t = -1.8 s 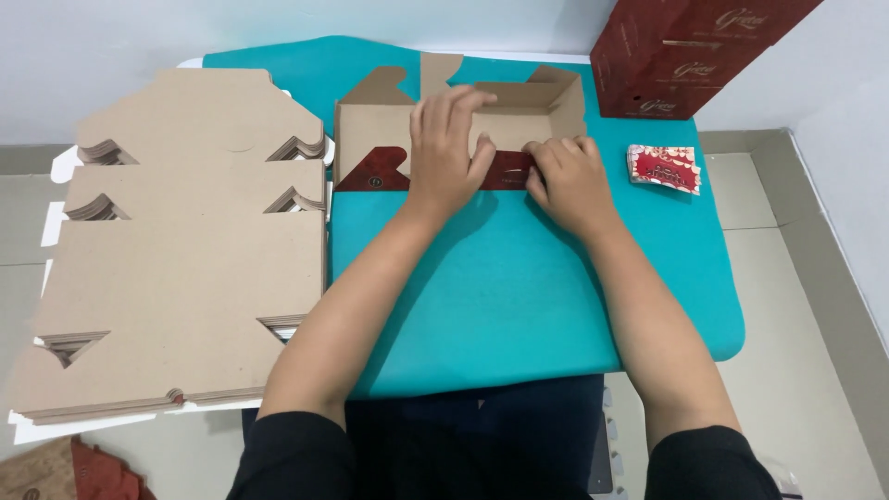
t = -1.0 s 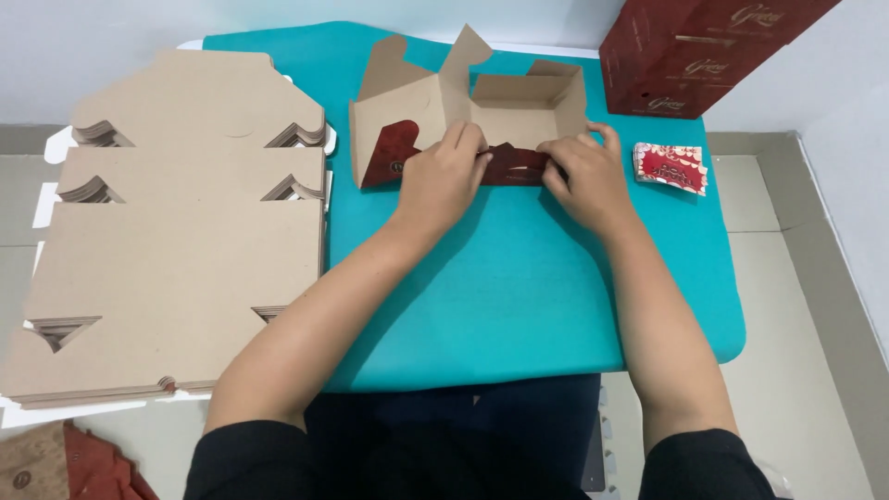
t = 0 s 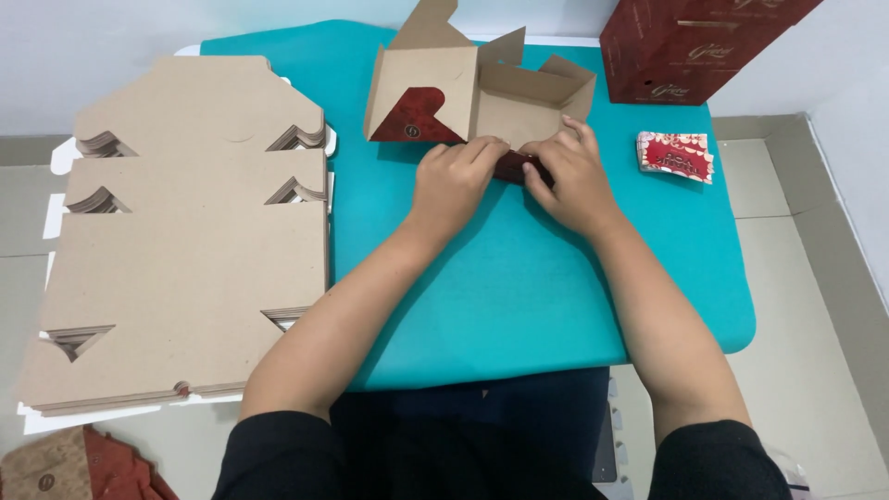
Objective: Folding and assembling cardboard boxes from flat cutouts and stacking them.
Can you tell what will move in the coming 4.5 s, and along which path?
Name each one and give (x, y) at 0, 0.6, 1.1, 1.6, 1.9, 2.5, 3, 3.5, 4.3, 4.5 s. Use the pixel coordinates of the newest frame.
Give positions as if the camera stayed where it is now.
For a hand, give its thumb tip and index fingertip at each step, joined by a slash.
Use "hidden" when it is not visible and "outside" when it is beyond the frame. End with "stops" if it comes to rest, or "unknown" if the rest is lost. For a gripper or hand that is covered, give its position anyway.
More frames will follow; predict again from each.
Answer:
red and tan cardboard box: (486, 100) (489, 114) (476, 153) (502, 126) (525, 112) stops
left hand: (496, 151)/(502, 148) (485, 157)/(485, 160) (405, 122)/(413, 136) (382, 78)/(393, 76) (484, 175)/(483, 162) (485, 165)/(490, 149) (488, 165)/(496, 148) (479, 152)/(475, 148) (499, 192)/(499, 122) (512, 190)/(512, 111)
right hand: (525, 163)/(521, 151) (623, 111)/(609, 95) (551, 148)/(541, 112) (523, 171)/(511, 157) (525, 167)/(513, 154) (532, 151)/(522, 134) (523, 158)/(510, 145) (519, 165)/(499, 133) (527, 165)/(503, 135) (522, 163)/(510, 148)

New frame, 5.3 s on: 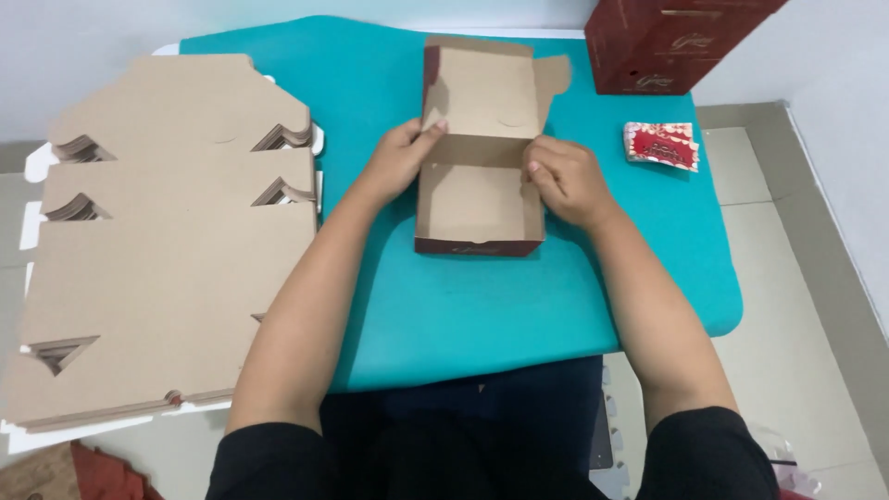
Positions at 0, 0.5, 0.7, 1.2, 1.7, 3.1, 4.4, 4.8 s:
red and tan cardboard box: (482, 160) (462, 167) (460, 165) (466, 165) (481, 148) (480, 120) (478, 129) (478, 129)
red thank-you card: (661, 146) (654, 137) (660, 140) (708, 121) (471, 212) (430, 163) stops
left hand: (446, 125)/(452, 128) (460, 123)/(448, 131) (452, 107)/(441, 120) (389, 97)/(420, 107) (423, 104)/(427, 90) (429, 116)/(411, 47) (415, 117)/(407, 56) (412, 120)/(407, 57)
right hand: (526, 160)/(528, 180) (647, 164)/(649, 137) (665, 170)/(657, 155) (696, 141)/(692, 124) (478, 198)/(465, 176) (558, 116)/(537, 89) (540, 147)/(540, 99) (539, 147)/(538, 100)

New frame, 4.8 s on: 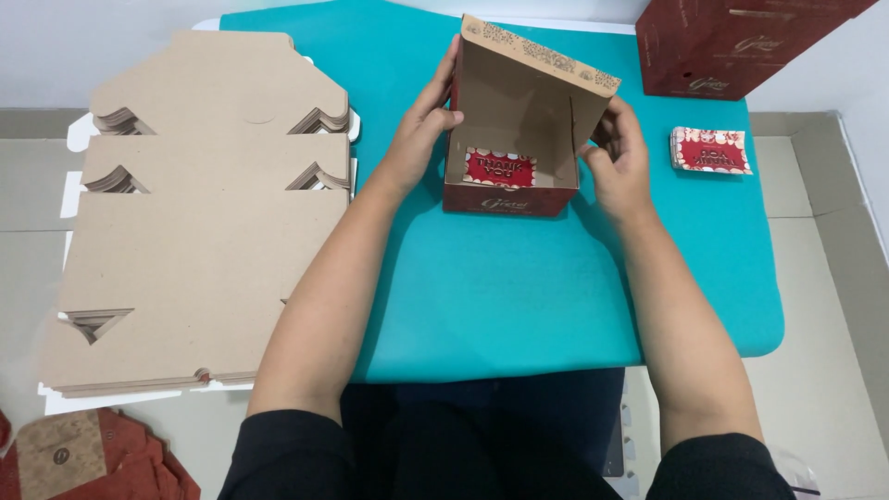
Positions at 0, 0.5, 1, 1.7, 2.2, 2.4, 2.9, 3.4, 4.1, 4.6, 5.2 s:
left hand: (455, 110)/(455, 42) (450, 113)/(456, 43) (461, 101)/(456, 44) (456, 107)/(454, 49) (469, 127)/(473, 70) (478, 132)/(472, 71) (496, 140)/(485, 73) (500, 139)/(475, 57) (506, 156)/(494, 76) (497, 144)/(500, 96) (499, 146)/(500, 98)
right hand: (584, 146)/(589, 96) (583, 142)/(598, 90) (584, 141)/(600, 88) (582, 142)/(595, 90) (589, 129)/(607, 83) (592, 123)/(603, 86) (589, 123)/(602, 83) (593, 120)/(604, 79) (573, 149)/(586, 88) (581, 142)/(571, 107) (577, 143)/(575, 103)

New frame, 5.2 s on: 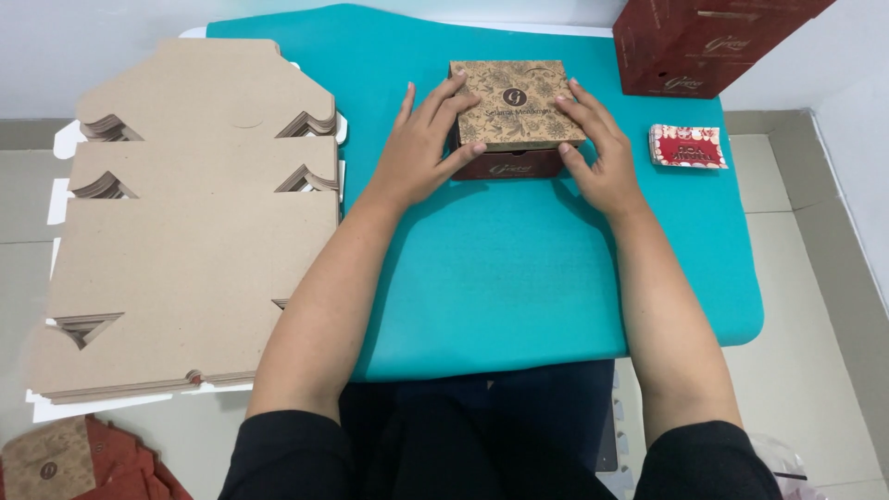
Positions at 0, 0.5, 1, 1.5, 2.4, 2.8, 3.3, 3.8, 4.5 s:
left hand: (484, 144)/(483, 98) (480, 142)/(484, 99) (473, 127)/(473, 89) (463, 142)/(433, 73) (465, 132)/(434, 76) (452, 117)/(433, 79) (461, 135)/(438, 80) (461, 134)/(437, 81) (481, 138)/(439, 83)
right hand: (559, 140)/(556, 101) (567, 141)/(556, 102) (588, 131)/(575, 85) (579, 141)/(575, 85) (571, 130)/(557, 97) (590, 122)/(578, 87) (589, 121)/(570, 107) (579, 122)/(562, 105) (570, 127)/(559, 132)

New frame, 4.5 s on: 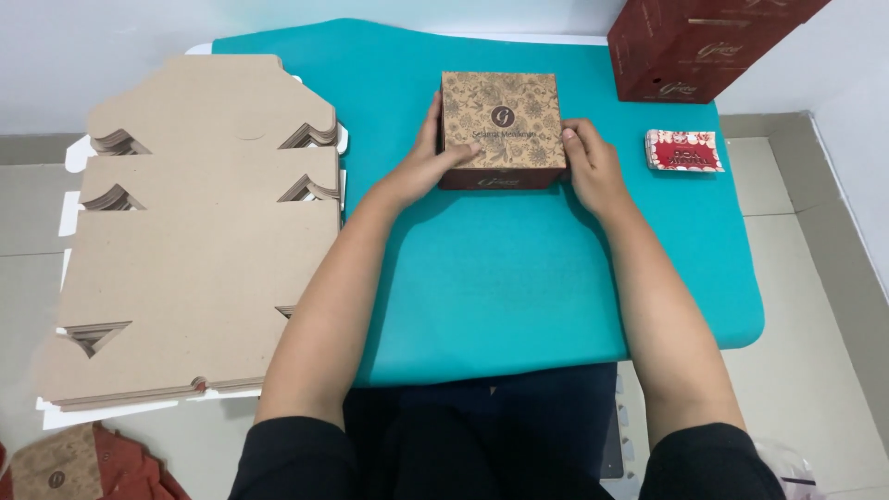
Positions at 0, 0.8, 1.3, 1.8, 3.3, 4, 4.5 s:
red and tan cardboard box: (501, 129) (497, 130) outside outside hidden hidden hidden
flat cardboard box cutout: (201, 225) (201, 225) (201, 225) (201, 225) (239, 204) (224, 215) (162, 131)
left hand: (479, 145)/(437, 92) (488, 139)/(442, 96) outside outside (176, 366)/(145, 304) (100, 333)/(104, 325) outside
right hand: (567, 133)/(556, 137) (547, 144)/(545, 131) (669, 34)/outside outside (355, 349)/(333, 295) (332, 332)/(310, 301) (272, 157)/(220, 138)

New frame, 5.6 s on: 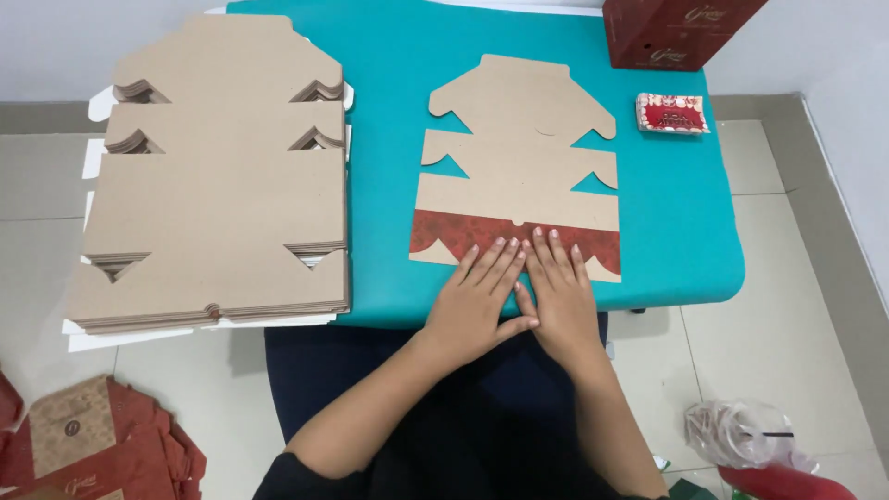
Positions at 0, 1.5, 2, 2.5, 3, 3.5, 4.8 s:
flat cardboard box cutout: (518, 169) (487, 180) (484, 185) (483, 195) (481, 190) (480, 188) (504, 190)
left hand: (540, 326)/(524, 254) (505, 337)/(494, 274) (484, 336)/(461, 276) (504, 355)/(510, 288) (524, 321)/(496, 257) (518, 326)/(495, 254) (441, 252)/(397, 198)
right hand: (516, 282)/(523, 241) (527, 293)/(526, 267) (522, 284)/(512, 264) (546, 244)/(538, 230) (512, 201)/(498, 182) (515, 270)/(502, 251) (551, 244)/(596, 213)

